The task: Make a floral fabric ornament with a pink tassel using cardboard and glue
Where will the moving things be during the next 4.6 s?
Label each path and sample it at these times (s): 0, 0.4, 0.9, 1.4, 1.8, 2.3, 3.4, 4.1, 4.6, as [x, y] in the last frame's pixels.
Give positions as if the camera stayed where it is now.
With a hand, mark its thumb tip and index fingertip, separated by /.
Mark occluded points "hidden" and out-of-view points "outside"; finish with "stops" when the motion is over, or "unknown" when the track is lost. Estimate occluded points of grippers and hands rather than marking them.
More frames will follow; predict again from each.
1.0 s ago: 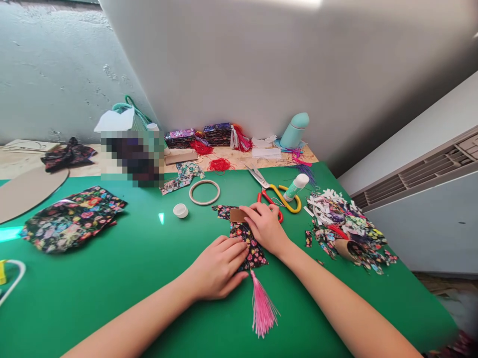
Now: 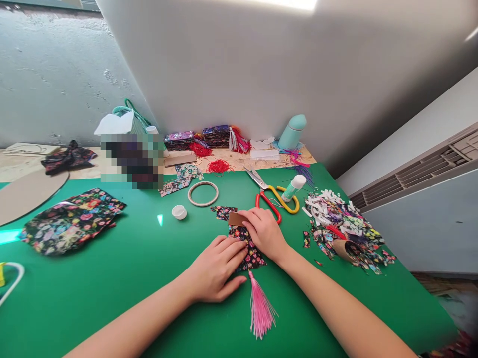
small brown cardboard strip: [242, 220] [242, 219] [242, 219] [242, 219] [242, 219] [242, 226] [245, 227] [251, 215] [248, 230]
left hand: [244, 278]/[252, 252] [239, 256]/[244, 240] [241, 264]/[249, 244] [243, 274]/[251, 243] [242, 286]/[252, 258] [243, 276]/[250, 245] stops
right hand: [246, 220]/[238, 213] [246, 221]/[238, 212] [247, 221]/[238, 212] [246, 222]/[238, 212] [246, 222]/[238, 211] [245, 230]/[237, 216] [251, 227]/[244, 221] [255, 217]/[249, 216] [252, 229]/[243, 226]

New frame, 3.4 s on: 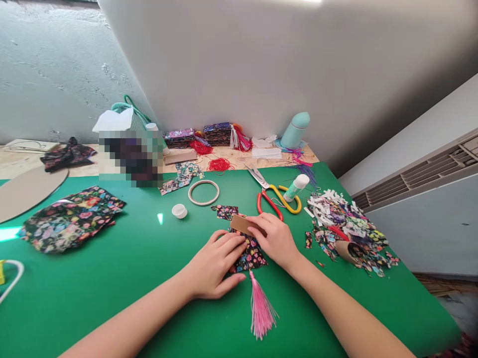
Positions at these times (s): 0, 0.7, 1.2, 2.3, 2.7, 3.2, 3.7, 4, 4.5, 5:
small brown cardboard strip: [246, 227] [252, 215] [249, 230] [252, 216] [245, 227] [252, 213] [251, 222] [254, 215] [246, 226] [242, 236]
left hand: [243, 276]/[251, 247] [243, 276]/[251, 248] [243, 274]/[253, 248] [242, 267]/[250, 249] [243, 266]/[249, 249] [243, 267]/[249, 249] [242, 266]/[251, 249] [243, 266]/[250, 250] [234, 259]/[234, 224] [232, 258]/[242, 224]
right hand: [252, 227]/[245, 220] [257, 217]/[250, 216] [253, 229]/[244, 226] [260, 221]/[250, 216] [255, 230]/[240, 225] [262, 220]/[250, 212] [255, 225]/[244, 218] [263, 221]/[255, 204] [258, 228]/[247, 227] [250, 235]/[244, 238]

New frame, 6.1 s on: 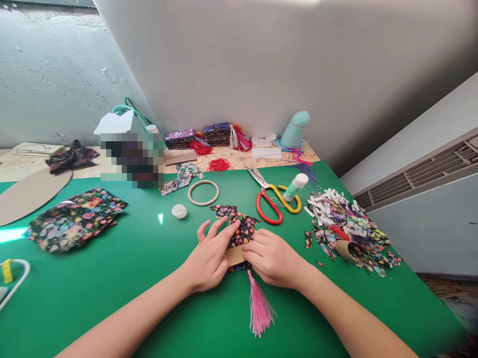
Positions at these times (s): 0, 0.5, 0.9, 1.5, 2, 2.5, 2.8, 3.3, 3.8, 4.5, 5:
small brown cardboard strip: [240, 255] [257, 220] [253, 231] [260, 230] [253, 232] [259, 229] [254, 232] [255, 231] [260, 231] [260, 231] [254, 233]
left hand: [220, 258]/[241, 225] [223, 260]/[245, 235] [226, 265]/[249, 248] [228, 265]/[250, 248] [226, 264]/[249, 249] [228, 264]/[248, 249] [227, 264]/[249, 249] [227, 264]/[248, 249] stops
right hand: [249, 255]/[249, 262] [268, 224]/[261, 222] [254, 233]/[250, 228] [260, 229]/[253, 227] [256, 233]/[250, 214] [260, 229]/[252, 211] [257, 233]/[251, 215] [257, 231]/[250, 210] [261, 232]/[252, 212] [260, 232]/[254, 208] [257, 234]/[250, 211]

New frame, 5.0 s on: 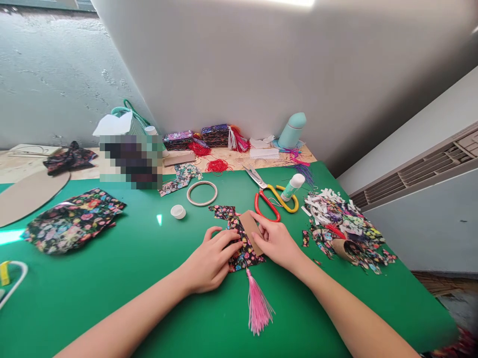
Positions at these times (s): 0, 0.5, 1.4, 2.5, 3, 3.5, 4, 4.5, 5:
small brown cardboard strip: [252, 233] [247, 222] [242, 243] [244, 256] [262, 227] [258, 222] [256, 219] [241, 233] [240, 224]
left hand: [225, 260]/[245, 247] [224, 256]/[244, 238] [220, 254]/[241, 225] [218, 255]/[241, 226] [224, 261]/[245, 241] [225, 263]/[248, 244] [228, 274]/[251, 253] [229, 279]/[252, 254] [229, 278]/[252, 256]
right hand: [255, 233]/[248, 211] [258, 228]/[248, 216] [255, 243]/[252, 251] [256, 254]/[258, 260] [270, 228]/[262, 229] [269, 224]/[262, 223] [266, 223]/[259, 219] [250, 236]/[242, 235] [249, 226]/[240, 225]

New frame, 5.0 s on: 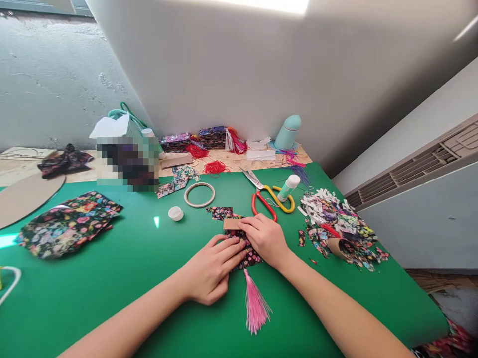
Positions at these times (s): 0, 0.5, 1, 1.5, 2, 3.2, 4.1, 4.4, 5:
small brown cardboard strip: [238, 225] [237, 229] [236, 232] [236, 224] [236, 233] [232, 214] [231, 211] [228, 209] [215, 200]
floral fabric ornament with pink tassel: [240, 244] [239, 244] [239, 244] [239, 244] [239, 244] [240, 245] [236, 247] [238, 248] [248, 252]
left hand: [227, 279]/[249, 256] [227, 280]/[250, 256] [225, 281]/[250, 256] [224, 281]/[250, 256] [225, 282]/[251, 257] [223, 278]/[251, 257] [221, 255]/[239, 232] [220, 247]/[231, 223] [220, 246]/[234, 225]
right hand: [246, 227]/[238, 225] [246, 231]/[237, 230] [245, 233]/[236, 234] [246, 226]/[235, 223] [247, 233]/[238, 233] [246, 227]/[234, 220] [243, 244]/[234, 229] [240, 252]/[233, 239] [242, 260]/[245, 235]

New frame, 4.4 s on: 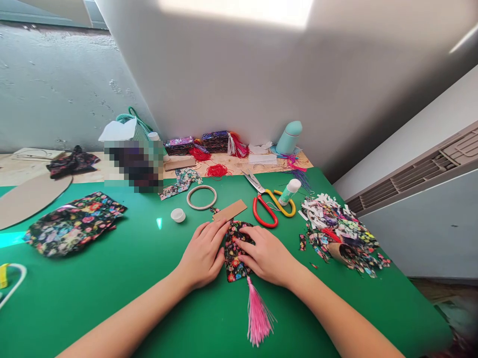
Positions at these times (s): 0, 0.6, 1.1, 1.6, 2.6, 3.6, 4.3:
small brown cardboard strip: [229, 212] [216, 203] stops
floral fabric ornament with pink tassel: [238, 251] [249, 255] [254, 257] [251, 241] [264, 251] [248, 237] [233, 245]
left hand: [221, 249]/[232, 226] [221, 248]/[235, 228] [221, 246]/[234, 228] [216, 239]/[225, 222] [217, 241]/[227, 226] [220, 250]/[228, 225] [225, 260]/[243, 249]
right hand: [240, 255]/[234, 242] [243, 263]/[246, 238] [258, 261]/[255, 247] [268, 235]/[256, 238] [266, 249]/[265, 244] [256, 236]/[256, 236] [257, 252]/[241, 242]

